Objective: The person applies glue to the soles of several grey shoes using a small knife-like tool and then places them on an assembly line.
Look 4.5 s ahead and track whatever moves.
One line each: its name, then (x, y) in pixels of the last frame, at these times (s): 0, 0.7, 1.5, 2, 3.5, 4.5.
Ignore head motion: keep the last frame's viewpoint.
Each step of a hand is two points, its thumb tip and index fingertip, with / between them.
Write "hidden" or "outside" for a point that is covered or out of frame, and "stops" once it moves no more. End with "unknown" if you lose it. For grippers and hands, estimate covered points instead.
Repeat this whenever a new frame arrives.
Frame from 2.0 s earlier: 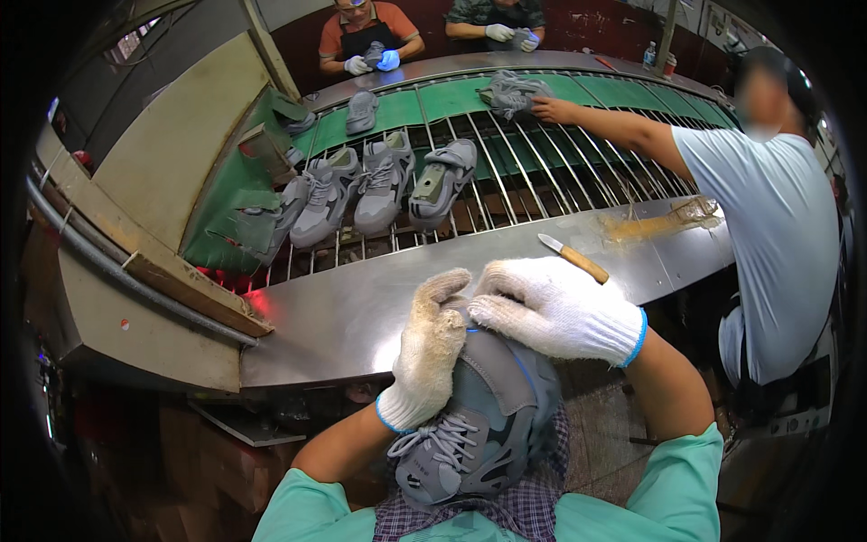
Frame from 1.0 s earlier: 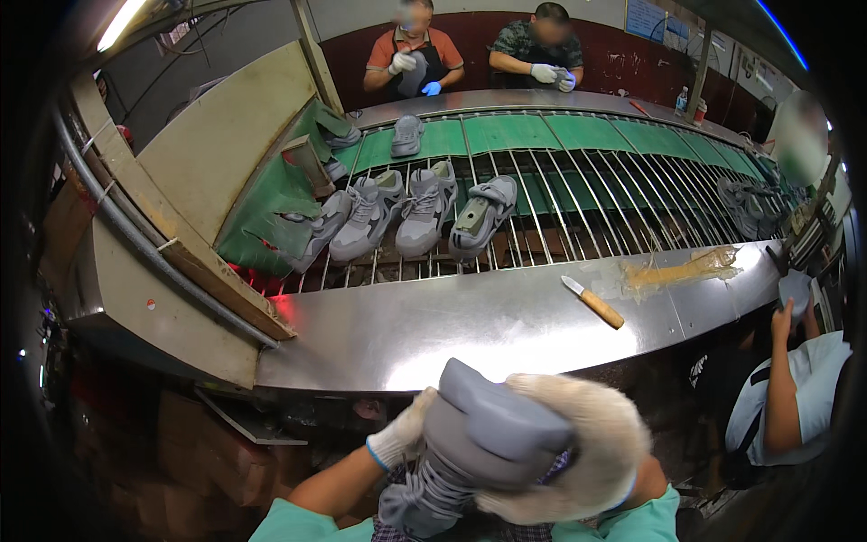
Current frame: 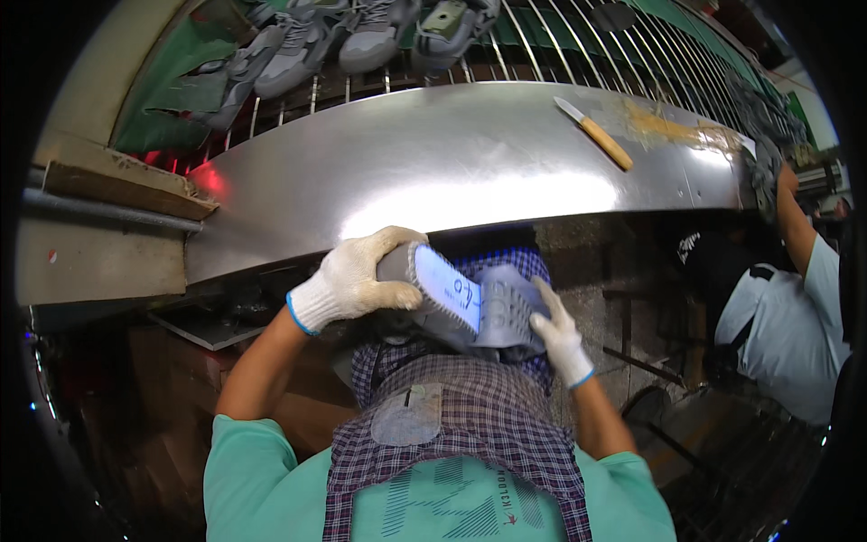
grey sneaker with sole: (461, 301) (488, 317) (506, 297) (514, 318) (416, 150) (426, 141)
wooden-handled knife: (595, 134) (595, 134) (595, 134) (595, 134) (576, 108) (494, 111)
left hand: (425, 299)/(415, 238) (479, 427)/(483, 352) (520, 369)/(493, 304) (494, 394)/(481, 328) (410, 248)/(326, 204) (397, 203)/(354, 119)
right hand: (539, 313)/(541, 274) (500, 423)/(516, 356) (538, 387)/(532, 279) (553, 380)/(536, 290) (591, 131)/(591, 117) (491, 130)/(519, 115)

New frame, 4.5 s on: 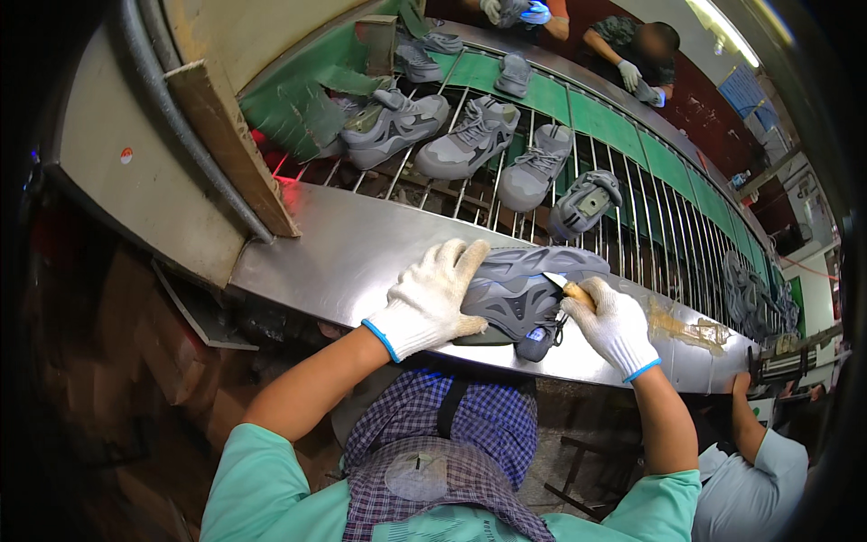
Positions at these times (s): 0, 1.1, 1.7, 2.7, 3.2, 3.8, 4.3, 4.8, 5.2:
grey sneaker with sole: (522, 291) (530, 288) (503, 279) (582, 257) (523, 229) (499, 222) (516, 250) (496, 315) (524, 303)
wooden-handled knife: (574, 291) (524, 298) hidden hidden (610, 311) (610, 311) (610, 311) (610, 311) (600, 307)
left hand: (478, 324)/(478, 245) (505, 306)/(519, 247) (464, 326)/(425, 269) (573, 245)/(557, 180) (517, 187)/(503, 153) (486, 190)/(461, 158) (511, 325)/(523, 244) (507, 382)/(536, 371) (500, 307)/(526, 249)
right hand: (566, 302)/(584, 296) (535, 311)/(553, 314) (562, 298)/(585, 247) (632, 246)/(658, 203) (489, 330)/(523, 305) (503, 299)/(542, 255) (568, 278)/(581, 239) (566, 336)/(569, 317) (603, 326)/(606, 305)

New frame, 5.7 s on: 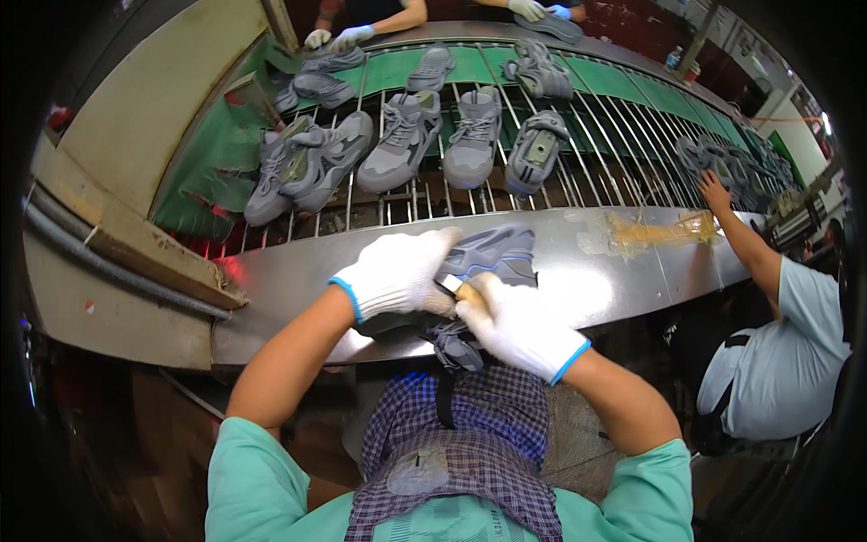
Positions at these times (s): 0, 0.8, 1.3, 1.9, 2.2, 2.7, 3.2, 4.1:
grey sneaker with sole: (467, 282) (455, 285) (444, 282) (415, 276) (419, 285) (425, 293) (402, 294) (374, 313)
wooden-handled knife: (463, 291) (506, 280) (502, 287) (480, 277) (443, 270) (490, 321) (485, 314) (523, 269)
left hand: (450, 313)/(449, 236) (456, 296)/(472, 221) (447, 298)/(469, 227) (395, 239)/(405, 212) (395, 261)/(401, 236) (430, 298)/(435, 232) (454, 306)/(457, 228) (355, 377)/(314, 341)
right hand: (475, 308)/(490, 292) (496, 298)/(503, 286) (498, 301)/(504, 285) (475, 293)/(483, 281) (448, 286)/(463, 280) (481, 324)/(473, 336) (479, 314)/(470, 320) (508, 272)/(518, 253)

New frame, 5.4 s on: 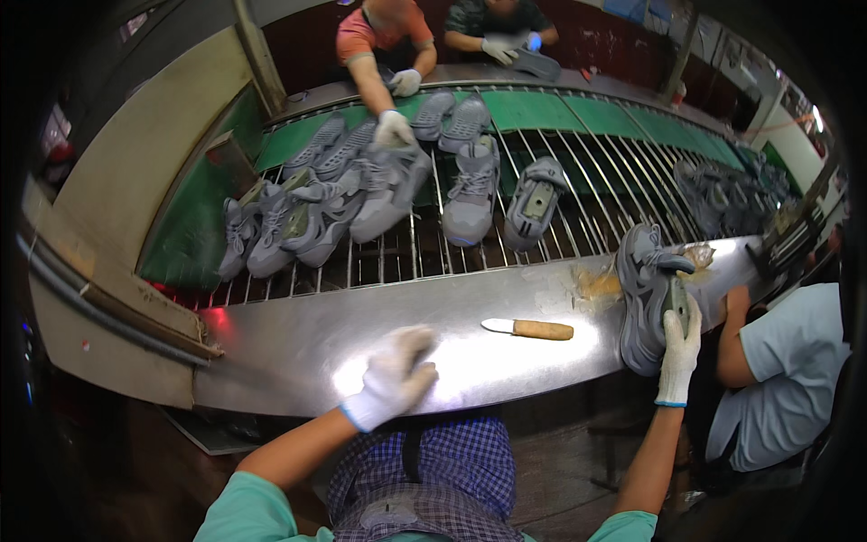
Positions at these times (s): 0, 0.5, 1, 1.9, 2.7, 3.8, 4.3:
grey sneaker with sole: (650, 295) (658, 269) (660, 256) (660, 256) (660, 256) hidden hidden
grey rubber sole: (314, 144) (314, 144) (314, 144) (314, 144) (314, 144) (314, 144) (323, 108)
grey rubber sole: (347, 149) (347, 149) (347, 149) (347, 149) (347, 149) (347, 149) (356, 131)
left hand: (431, 370)/(430, 339) (363, 345)/(363, 321) (376, 308)/(374, 288) (358, 299)/(361, 285) (335, 335)/(335, 322) (379, 284)/(378, 274) (388, 287)/(387, 280)
right hand: (673, 315)/(685, 294) (665, 293)/(696, 292) (731, 285)/(758, 268) (329, 376)/(339, 371) (349, 381)/(355, 375) (324, 174)/(320, 150) (348, 109)/(350, 108)

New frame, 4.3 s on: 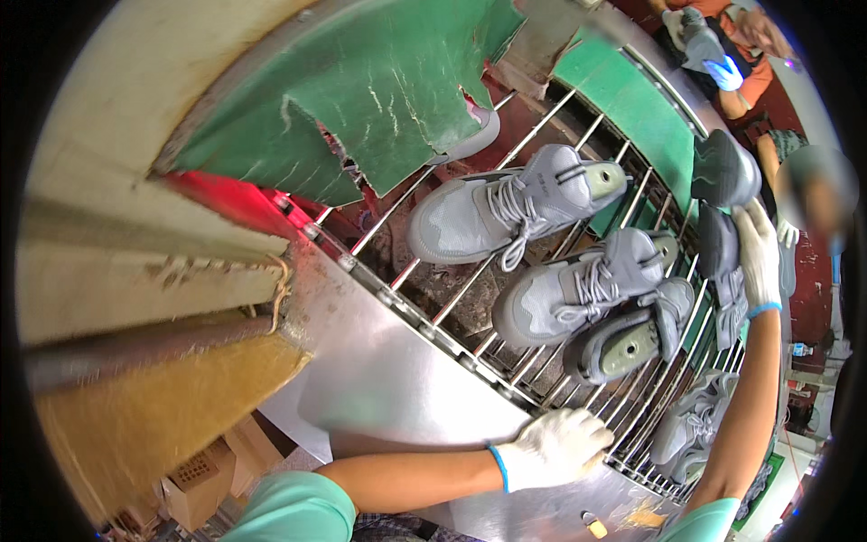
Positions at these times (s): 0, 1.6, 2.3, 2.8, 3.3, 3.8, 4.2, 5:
grey sneaker upper on a last: (630, 339) (630, 339) (676, 385) (675, 429) outside outside outside outside
grey rubber sole: (725, 168) (421, 453) (445, 478) (429, 474) (424, 481) stops
grey rubber sole: (718, 241) (498, 463) (508, 475) (508, 473) (513, 495) outside outside outside
left hand: (597, 455)/(599, 439) (472, 445)/(476, 414) (463, 473)/(468, 450) (466, 452)/(473, 434) (479, 461)/(486, 445) outside/(569, 523) outside/(582, 517) outside
right hand: (737, 213)/(731, 199) (594, 470)/(611, 449) (642, 365)/(670, 378) (671, 430)/(666, 399) outside/(649, 500) outside outside/(508, 521) outside/(512, 535)

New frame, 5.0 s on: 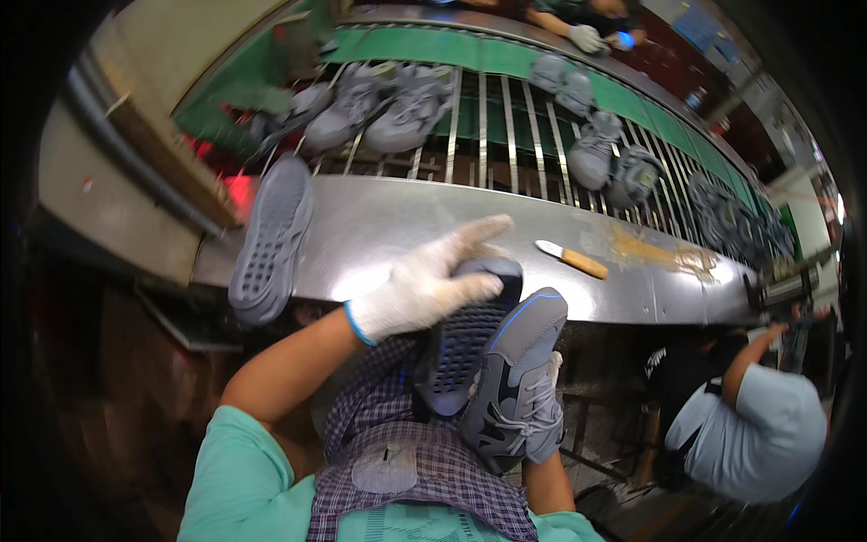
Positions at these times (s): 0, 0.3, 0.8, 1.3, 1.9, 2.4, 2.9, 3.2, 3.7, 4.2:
grey sneaker upper on a last: (519, 379) (484, 396) (487, 388) (480, 391) (482, 388) (498, 380) (520, 378) stops
grey rubber sole: (465, 339) (441, 355) (485, 332) (467, 339) (469, 344) (470, 336) (486, 349) (488, 356) (490, 358) (497, 346)
left hand: (490, 282)/(495, 226) (466, 309)/(483, 279) (449, 317)/(468, 295) (448, 322)/(466, 296) (451, 323)/(469, 301) (453, 339)/(485, 283) (479, 364)/(497, 319) (484, 369)/(503, 321) (488, 369)/(508, 323) (496, 335)/(495, 296)
right hand: (555, 354)/(493, 351) (513, 372)/(475, 369) (490, 369)/(465, 365) (491, 376)/(465, 367) (498, 370)/(465, 359) (524, 366)/(481, 358) (553, 362)/(514, 343) (550, 371)/(522, 353) (556, 371)/(522, 354) (550, 370)/(510, 352)

